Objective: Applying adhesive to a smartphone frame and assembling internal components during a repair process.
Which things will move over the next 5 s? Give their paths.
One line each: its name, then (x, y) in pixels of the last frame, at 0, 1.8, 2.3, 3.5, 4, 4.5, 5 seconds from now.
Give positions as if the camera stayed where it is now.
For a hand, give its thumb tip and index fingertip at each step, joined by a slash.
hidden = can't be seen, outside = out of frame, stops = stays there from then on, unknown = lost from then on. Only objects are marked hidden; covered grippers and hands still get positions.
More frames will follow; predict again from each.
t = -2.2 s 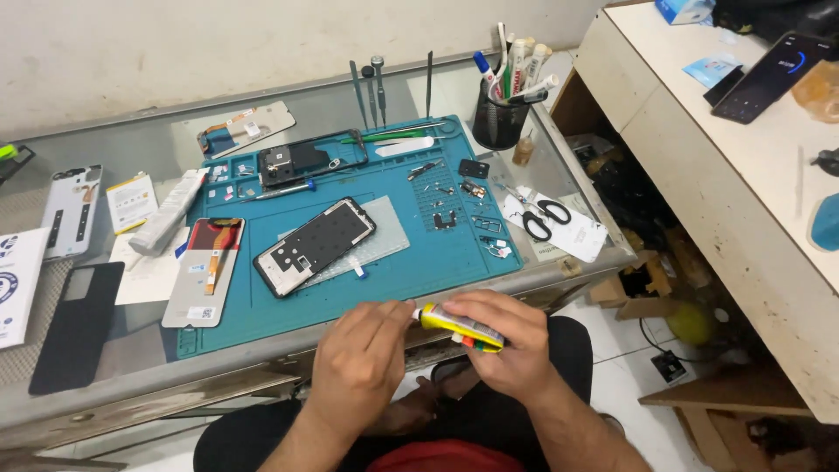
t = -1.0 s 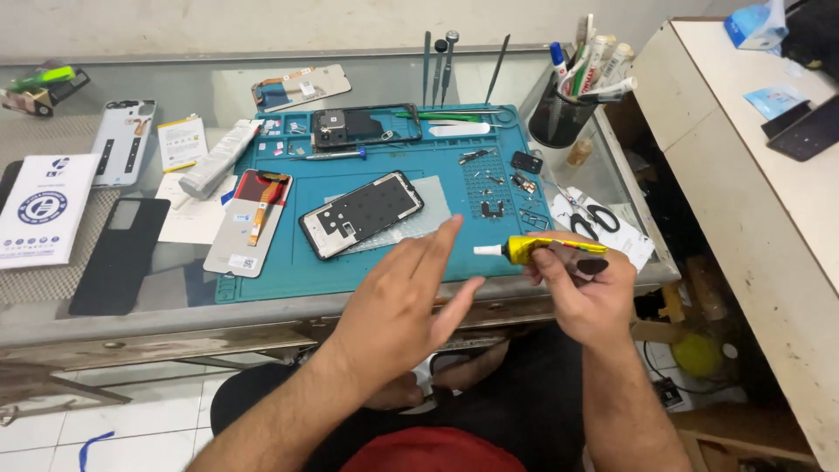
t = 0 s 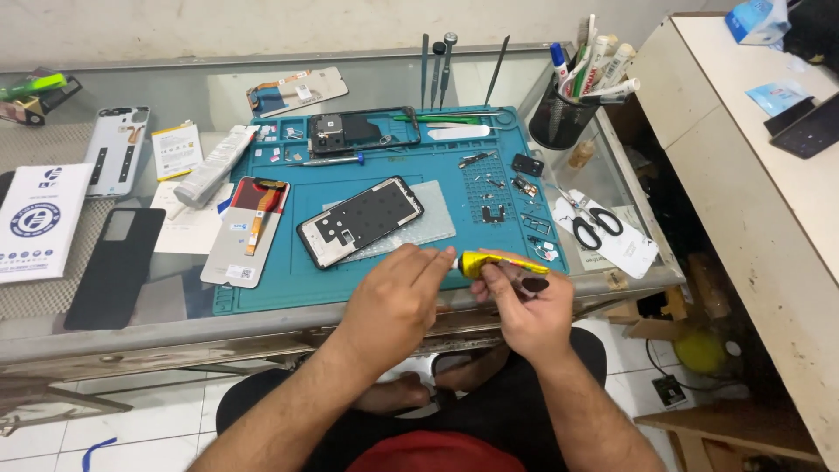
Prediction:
yellow glue tube: (496, 264) (580, 193) stops
phone display panel with orange flex cable: (245, 232) (245, 232) (245, 232) (245, 232) (249, 228) (247, 226) (240, 212)
red protective film: (260, 195) (260, 195) (260, 195) (260, 195) (260, 195) (255, 181) (268, 169)
left hand: (438, 280)/(453, 255) (373, 445)/(344, 446) (251, 468)/(239, 471) (208, 273)/(169, 248) (223, 254)/(168, 230) (220, 258)/(161, 220) (197, 246)/(160, 200)
right hand: (484, 267)/(476, 276) (599, 186)/(641, 187) (445, 223)/(450, 188) (262, 175)/(236, 143) (238, 169)/(241, 145) (245, 185)/(234, 145) (248, 178)/(231, 143)

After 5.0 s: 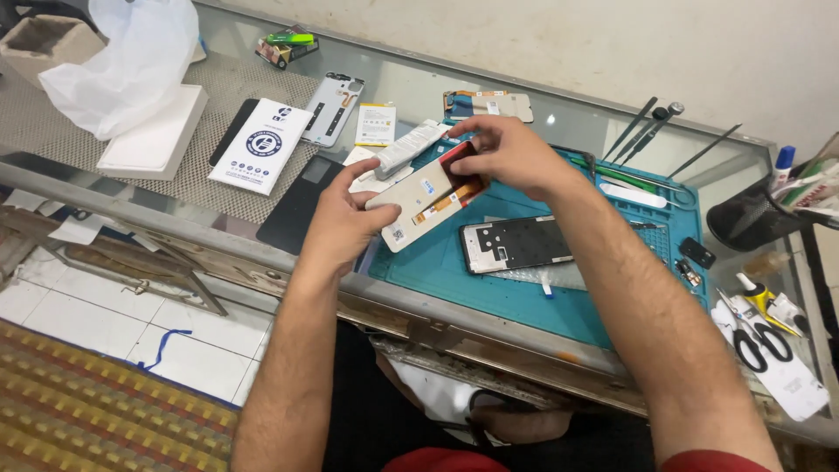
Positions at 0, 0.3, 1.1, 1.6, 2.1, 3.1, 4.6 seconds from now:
phone display panel with orange flex cable: (427, 197) (472, 214) (520, 258) (510, 243) (505, 243) (503, 227) (514, 233)
red protective film: (461, 168) (519, 219) (563, 297) (561, 267) (557, 267) (555, 258) (555, 292)
left hand: (398, 215)/(378, 165) (417, 185)/(423, 160) (514, 278)/(519, 263) (518, 270)/(514, 259) (518, 274)/(512, 262) (533, 277)/(500, 225) (538, 270)/(520, 235)
right hand: (455, 172)/(449, 137) (512, 217)/(498, 170) (572, 281)/(588, 226) (533, 303)/(532, 297) (531, 299)/(527, 293) (545, 278)/(553, 276) (557, 275)/(547, 275)

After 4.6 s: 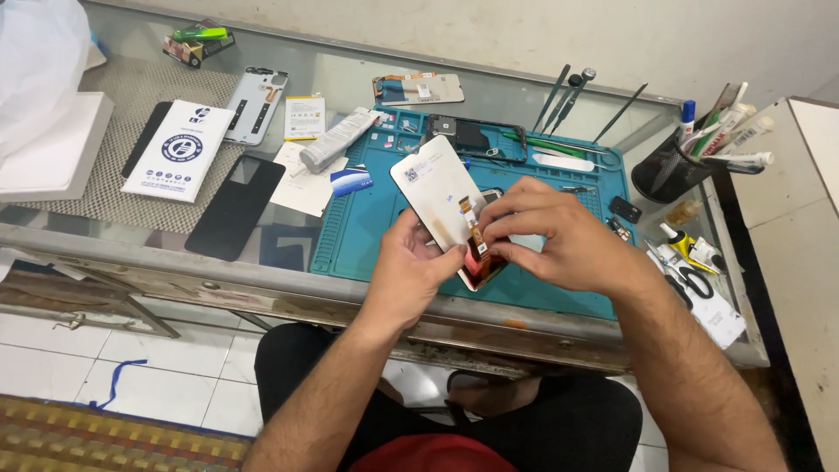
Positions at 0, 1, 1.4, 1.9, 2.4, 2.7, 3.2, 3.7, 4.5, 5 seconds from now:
phone display panel with orange flex cable: (446, 210) (445, 207) (446, 211) (437, 207) (456, 205) (483, 210) (493, 215) (492, 218) (486, 214) (466, 223)
red protective film: (477, 260) (513, 244) (562, 199) (701, 206) (695, 259) stops
left hand: (471, 243)/(451, 210) (461, 243)/(445, 204) (455, 249)/(442, 207) (442, 232)/(437, 201) (463, 237)/(440, 180) (485, 250)/(479, 221) (491, 267)/(491, 237) (490, 268)/(491, 240) (486, 259)/(479, 206) (462, 252)/(448, 194)
right hand: (488, 245)/(477, 245) (514, 226)/(509, 226) (571, 191)/(573, 182) (725, 209)/(728, 199) (721, 247)/(744, 235) (564, 294)/(573, 257) (519, 299)/(521, 292) (524, 301)/(527, 295) (510, 306)/(552, 262) (544, 302)/(571, 252)

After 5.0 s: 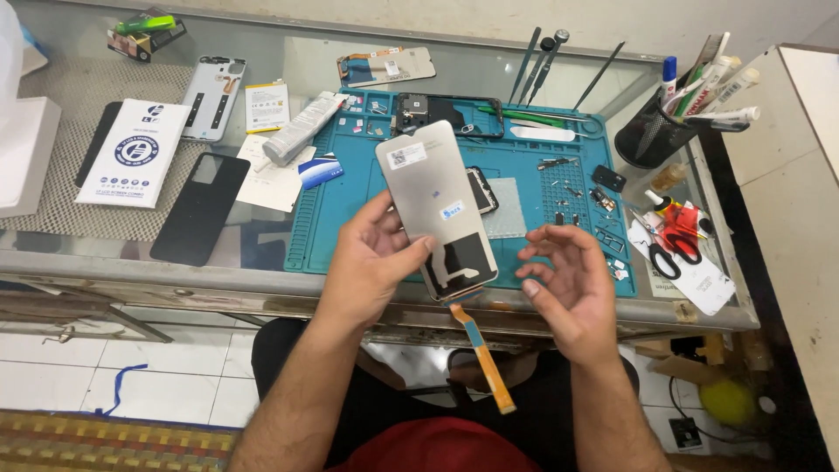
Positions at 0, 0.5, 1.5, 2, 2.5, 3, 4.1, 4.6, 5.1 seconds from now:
phone display panel with orange flex cable: (437, 210) (341, 188) (440, 222) (444, 226) (447, 229) (458, 233) (466, 229) (457, 221) (450, 217)
left hand: (434, 241)/(415, 180) (339, 210)/(322, 166) (443, 249)/(420, 190) (445, 254)/(427, 191) (447, 257)/(433, 195) (454, 261)/(448, 196) (457, 275)/(453, 212) (453, 276)/(445, 210) (458, 284)/(437, 208)
right hand: (525, 285)/(550, 231) (528, 275)/(543, 234) (474, 294)/(501, 239) (466, 296)/(500, 229) (469, 297)/(499, 231) (468, 302)/(490, 230) (473, 299)/(493, 238) (476, 299)/(505, 236) (481, 295)/(480, 277)

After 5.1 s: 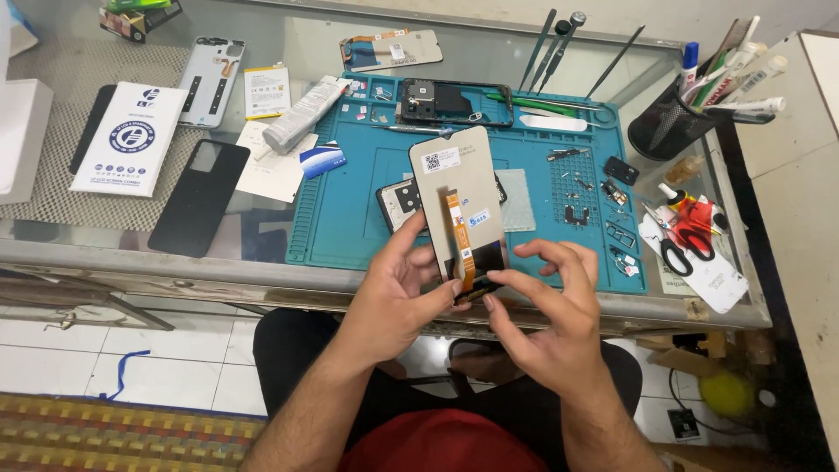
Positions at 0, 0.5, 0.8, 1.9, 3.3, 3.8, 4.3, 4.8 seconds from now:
phone display panel with orange flex cable: (459, 212) (457, 210) (455, 207) (454, 208) (496, 234) (528, 252) (542, 249) (550, 248)
black phone mid-frame: (404, 203) (404, 203) (404, 203) (404, 203) (404, 203) (404, 203) (404, 203) (453, 199)
left hand: (466, 283)/(445, 202) (462, 280)/(447, 206) (460, 282)/(444, 205) (458, 284)/(442, 206) (493, 299)/(476, 212) (521, 294)/(501, 227) (455, 183)/(447, 163) (445, 209)/(438, 146)
right hand: (489, 293)/(490, 276) (487, 301)/(486, 299) (489, 303)/(489, 304) (497, 305)/(495, 294) (523, 270)/(507, 233) (542, 267)/(517, 244) (572, 249)/(546, 251) (595, 250)/(549, 241)

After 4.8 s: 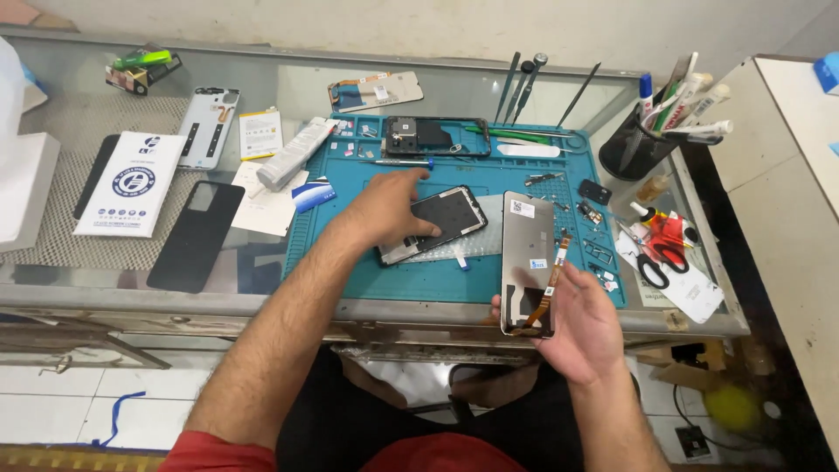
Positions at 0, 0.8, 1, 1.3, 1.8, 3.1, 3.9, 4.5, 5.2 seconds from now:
phone display panel with orange flex cable: (527, 264) (533, 256) (535, 255) (543, 247) (536, 199) (533, 196) (536, 206) (537, 205) (498, 210)
black phone mid-frame: (433, 223) (433, 219) (428, 220) (424, 218) (429, 207) (395, 204) (395, 205) (402, 208) (427, 220)
left hand: (430, 232)/(421, 175) (434, 225)/(429, 170) (434, 227)/(430, 185) (438, 225)/(435, 192) (390, 151)/(436, 167) (379, 192)/(370, 171) (384, 199)/(366, 173) (401, 211)/(373, 171) (429, 230)/(405, 183)
right hand: (567, 264)/(525, 257) (580, 259)/(535, 251) (580, 260)/(535, 251) (592, 249)/(540, 240) (592, 209)/(529, 187) (560, 214)/(534, 184) (543, 230)/(544, 188) (538, 236)/(544, 192) (495, 243)/(504, 193)

